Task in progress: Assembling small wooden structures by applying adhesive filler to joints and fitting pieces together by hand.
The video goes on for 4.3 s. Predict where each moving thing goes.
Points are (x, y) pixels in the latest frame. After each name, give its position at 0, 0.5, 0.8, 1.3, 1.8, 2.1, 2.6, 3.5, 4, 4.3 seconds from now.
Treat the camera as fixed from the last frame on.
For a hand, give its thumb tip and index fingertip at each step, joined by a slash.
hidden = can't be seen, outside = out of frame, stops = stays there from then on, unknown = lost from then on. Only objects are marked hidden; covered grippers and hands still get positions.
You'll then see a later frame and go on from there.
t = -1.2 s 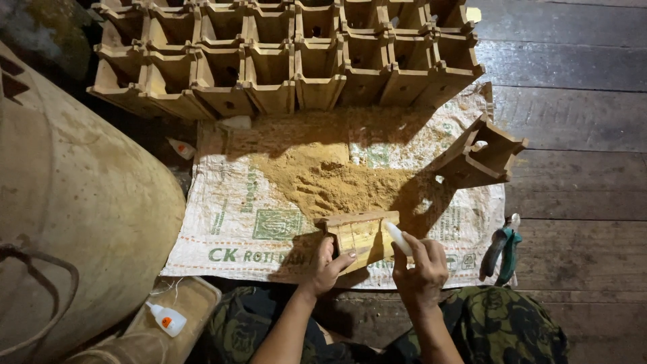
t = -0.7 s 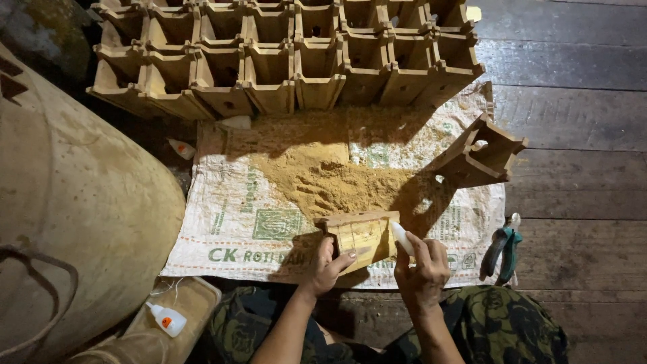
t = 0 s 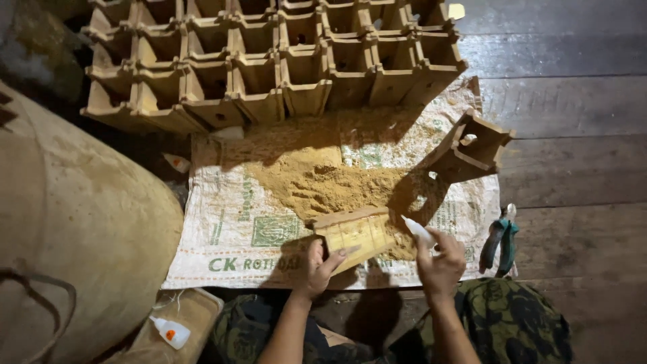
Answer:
small wooden box with cut-out holes: (354, 238) (294, 206) (285, 199) (321, 220) (323, 222) (334, 231) (341, 247) (348, 245) (353, 245) (322, 234)
small white glue bottle: (420, 232) (477, 236) (466, 232) (463, 214) (449, 225) stops
left hand: (341, 253)/(317, 244) (305, 249)/(308, 231) (296, 232)/(288, 222) (300, 239)/(295, 224) (298, 238)/(293, 223) (295, 240)/(299, 225) (293, 229)/(313, 250) (307, 259)/(307, 257) (308, 251)/(319, 259) (293, 240)/(302, 227)
right hand: (422, 235)/(429, 230) (460, 236)/(466, 235) (448, 230)/(459, 234) (454, 211)/(463, 212) (432, 229)/(450, 218) (365, 251)/(367, 239) (371, 242)/(377, 254) (364, 239)/(374, 238) (370, 243)/(374, 246) (362, 258)/(361, 243)

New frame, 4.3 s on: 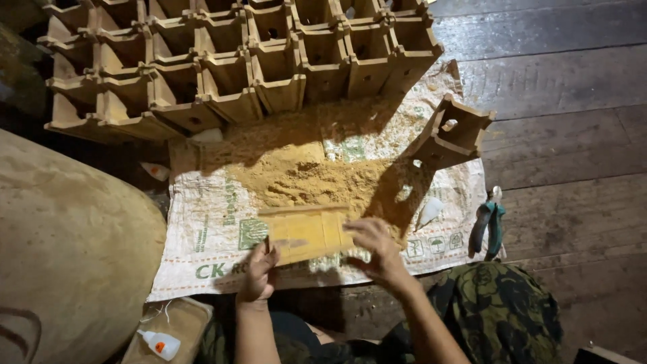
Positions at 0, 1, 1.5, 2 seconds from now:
small wooden box with cut-out holes: (306, 234) (304, 216) (315, 222) (321, 225)
left hand: (277, 242)/(286, 229) (278, 231)/(282, 238) (290, 228)/(287, 246) (295, 232)/(288, 230)
right hand: (348, 253)/(345, 239) (368, 224)/(358, 215) (358, 235)/(357, 230) (353, 241)/(359, 225)

